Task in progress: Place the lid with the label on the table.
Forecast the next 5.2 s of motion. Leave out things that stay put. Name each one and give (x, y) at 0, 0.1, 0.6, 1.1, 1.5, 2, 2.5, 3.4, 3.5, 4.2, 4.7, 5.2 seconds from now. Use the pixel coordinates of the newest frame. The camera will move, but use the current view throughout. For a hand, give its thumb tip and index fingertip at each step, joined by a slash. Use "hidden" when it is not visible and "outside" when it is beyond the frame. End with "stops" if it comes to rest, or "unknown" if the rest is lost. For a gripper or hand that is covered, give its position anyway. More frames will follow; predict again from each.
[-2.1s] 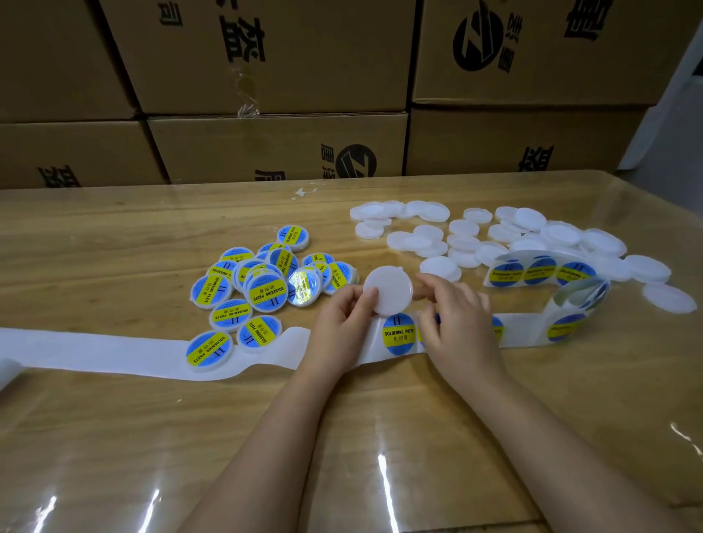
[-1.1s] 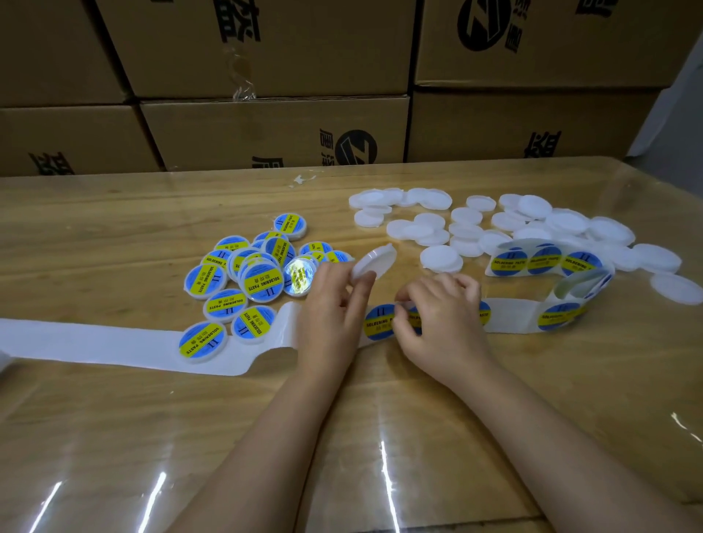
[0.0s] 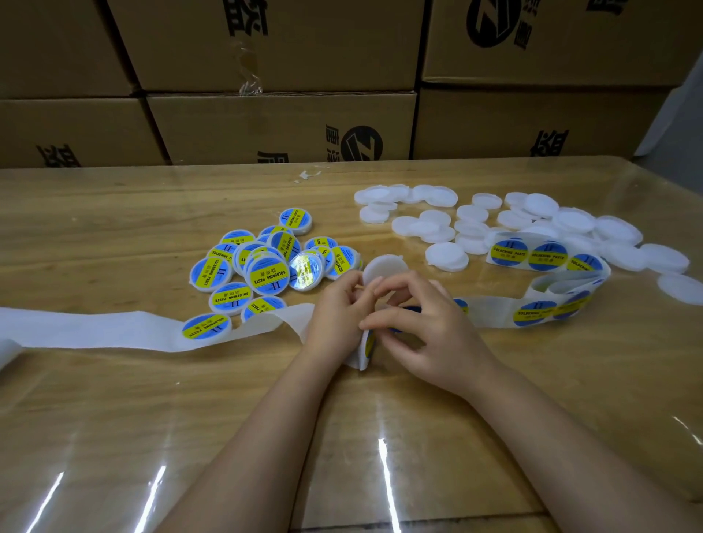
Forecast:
white round plastic lid: (384, 270) (382, 269) (376, 262) (387, 265) (385, 266) (399, 273) (401, 274) (401, 274) (401, 274) (402, 273) (407, 275) (397, 267)
strip of label backing paper: (361, 349) (364, 348) (380, 320) (382, 331) stops
blue and yellow round label: (369, 343) (373, 342) (408, 292) (410, 262) (409, 265) (408, 270) (406, 274) (405, 274) (405, 274) (407, 273) (412, 273) (399, 265)
left hand: (380, 280)/(370, 301) (379, 279)/(371, 299) (371, 278)/(372, 293) (383, 279)/(391, 273) (384, 280)/(386, 288) (394, 288)/(395, 293) (392, 290)/(397, 289) (392, 289)/(396, 287) (392, 290)/(396, 288) (391, 290)/(396, 287) (401, 292)/(402, 292) (384, 278)/(398, 284)
right hand: (375, 323)/(363, 320) (373, 321)/(365, 319) (407, 285)/(401, 281) (431, 268)/(430, 263) (428, 268)/(426, 264) (424, 268)/(424, 268) (422, 269)/(422, 272) (424, 269)/(421, 272) (423, 270)/(420, 272) (424, 269)/(422, 271) (419, 273)/(430, 276) (424, 267)/(415, 246)

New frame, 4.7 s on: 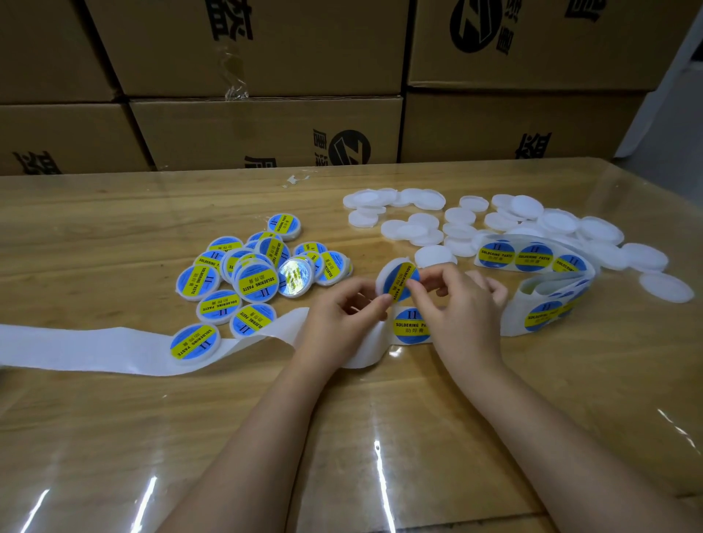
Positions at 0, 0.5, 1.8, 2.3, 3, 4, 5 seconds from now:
white round plastic lid: (397, 280) (386, 273) (386, 289) (359, 269) (361, 278) (376, 292) (383, 292)
blue and yellow round label: (400, 280) (387, 273) (386, 289) (359, 269) (361, 278) (376, 292) (383, 292)
left hand: (391, 297)/(392, 297) (374, 283)/(387, 289) (365, 272)/(390, 277) (335, 260)/(359, 261) (335, 258)/(366, 259) (353, 263)/(392, 269) (376, 288)/(383, 279)
right hand: (408, 278)/(419, 280) (413, 272)/(404, 251) (396, 281)/(380, 257) (381, 298)/(356, 282) (403, 280)/(384, 259) (397, 284)/(377, 264) (397, 288)/(392, 262)

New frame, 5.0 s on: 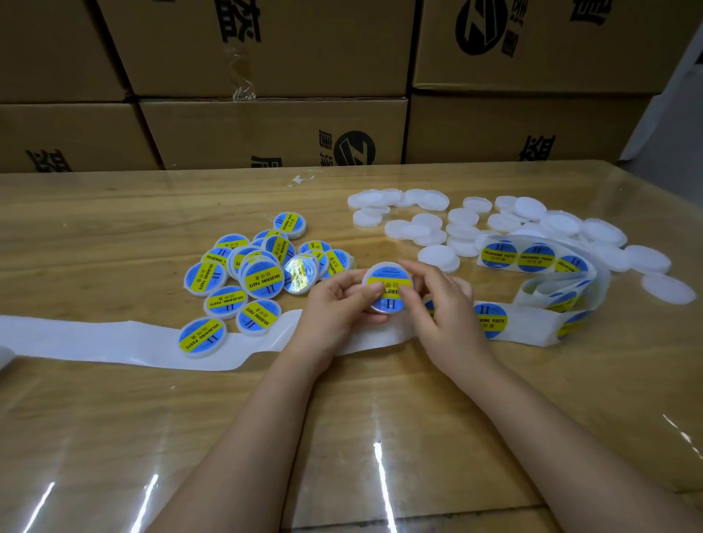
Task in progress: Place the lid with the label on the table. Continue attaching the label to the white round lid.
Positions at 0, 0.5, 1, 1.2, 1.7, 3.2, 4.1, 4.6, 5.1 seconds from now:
white round plastic lid: (387, 288) (305, 276) stops
white round plastic lid: (437, 256) (437, 256) (437, 256) (437, 256) (437, 256) (437, 256) (437, 256) (432, 257) (405, 255)
strip of label backing paper: (376, 333) (344, 338) (361, 367) (360, 372) (361, 359) (430, 336) (440, 345) (418, 339) (410, 339)
blue and yellow round label: (387, 288) (308, 276) stops
blue and yellow round label: hidden (380, 336) (420, 347) (423, 351) (405, 343) (360, 341) (366, 347) stops
left hand: (380, 286)/(387, 277) (301, 264)/(286, 245) (222, 320)/(205, 335) (235, 343)/(242, 345) (362, 339)/(350, 334) (363, 302)/(346, 319) (369, 314)/(359, 333) (370, 308)/(369, 306) (373, 307)/(370, 306)
right hand: (400, 286)/(395, 260) (391, 322)/(378, 316) (433, 316)/(432, 330) (433, 320)/(430, 332) (420, 319)/(400, 315) (503, 292)/(485, 281) (482, 260)/(464, 244) (431, 264)/(437, 248) (404, 270)/(400, 245)

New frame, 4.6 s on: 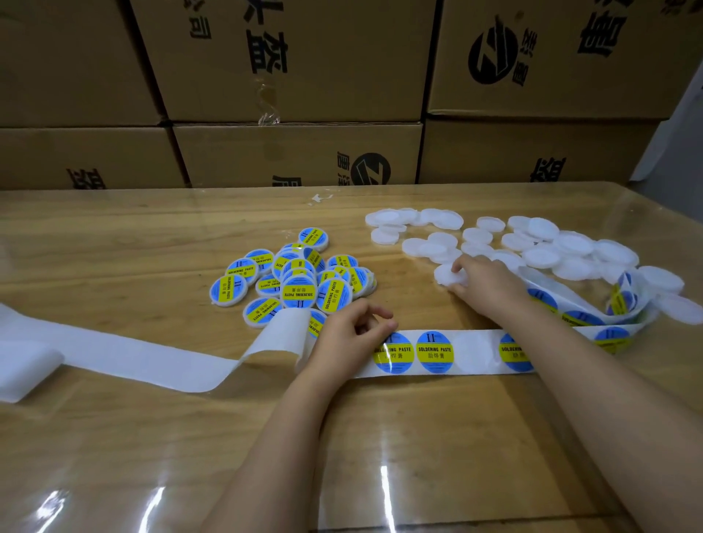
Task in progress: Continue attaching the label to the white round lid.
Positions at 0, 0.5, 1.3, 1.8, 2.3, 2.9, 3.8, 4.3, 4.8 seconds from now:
white round plastic lid: (449, 275) (423, 272) (412, 259) (369, 297) (374, 296) (387, 306) (380, 297) (384, 288) (393, 298)
strip of label backing paper: (439, 353) (432, 353) (420, 362) (420, 362) (368, 360) (364, 367) (386, 343) (398, 368) (398, 368)
blue and yellow round label: (393, 353) (393, 353) (393, 353) (393, 353) (393, 353) (385, 361) (406, 324) (432, 274) (435, 268)
left hand: (392, 323)/(391, 320) (395, 321)/(392, 320) (369, 291)/(383, 303) (366, 297)/(367, 311) (370, 305)/(371, 307) (385, 310)/(383, 321) (368, 312)/(370, 298) (371, 296)/(372, 296) (380, 303)/(384, 299)
right hand: (448, 281)/(454, 266) (422, 286)/(417, 262) (410, 277)/(412, 239) (401, 337)/(380, 298) (407, 338)/(385, 325) (391, 346)/(372, 337) (411, 316)/(407, 316) (449, 273)/(452, 267) (450, 270)/(451, 264)

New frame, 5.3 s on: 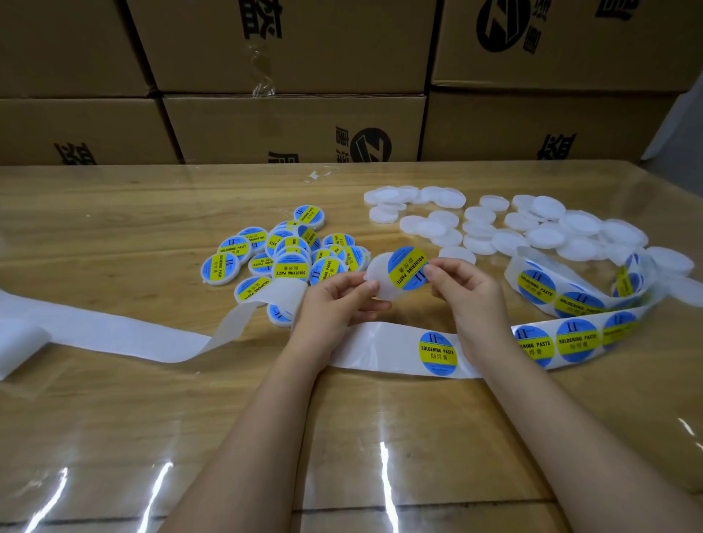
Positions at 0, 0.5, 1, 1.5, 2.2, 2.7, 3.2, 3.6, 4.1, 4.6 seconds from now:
white round plastic lid: (384, 275) (391, 278) (392, 279) (393, 282) (399, 296) (393, 287) (395, 282) (387, 285) stops
blue and yellow round label: (408, 268) (399, 276) (396, 279) (396, 283) (399, 298) (392, 287) (395, 282) (386, 285) stops
left hand: (375, 284)/(379, 278) (378, 285)/(387, 279) (379, 286)/(387, 284) (383, 289)/(388, 285) (387, 295)/(395, 292) (377, 285)/(386, 283) (379, 286)/(380, 293) (372, 280)/(371, 293) (388, 295)/(394, 274) (377, 284)/(393, 275)
right hand: (424, 266)/(423, 264) (416, 272)/(415, 271) (412, 274)/(411, 273) (411, 277)/(410, 278) (397, 282)/(409, 274) (410, 277)/(394, 264) (382, 296)/(394, 264) (403, 283)/(391, 266) (404, 279)/(401, 274) (400, 288)/(390, 268)

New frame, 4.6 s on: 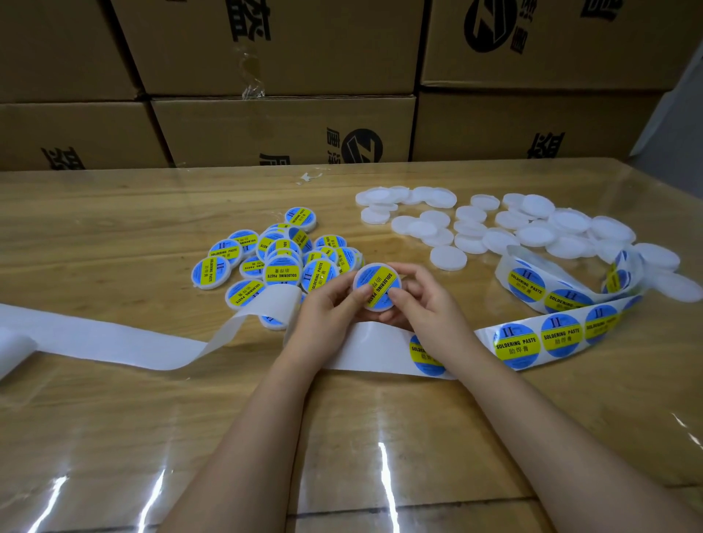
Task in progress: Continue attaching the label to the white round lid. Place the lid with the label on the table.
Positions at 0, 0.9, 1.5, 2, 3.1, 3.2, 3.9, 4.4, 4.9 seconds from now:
white round plastic lid: (377, 287) (381, 294) (375, 288) (347, 282) (316, 271) stops
white round plastic lid: (447, 258) (447, 258) (447, 258) (447, 258) (432, 272) (431, 272) (411, 286) (406, 296) (385, 278)
blue and yellow round label: (377, 287) (381, 294) (375, 288) (347, 282) (316, 271) stops
left hand: (368, 286)/(383, 276) (371, 287)/(377, 264) (368, 290)/(369, 258) (339, 275)/(340, 253) (338, 297)/(331, 284) (336, 302)/(331, 297) (390, 314)/(401, 314) (372, 295)/(381, 292) (372, 292)/(373, 286)
right hand: (391, 288)/(381, 269) (396, 278)/(392, 281) (387, 289)/(386, 274) (408, 277)/(401, 277) (430, 285)/(432, 269) (427, 289)/(428, 271) (418, 289)/(425, 289) (391, 303)/(401, 262) (397, 286)/(399, 257)

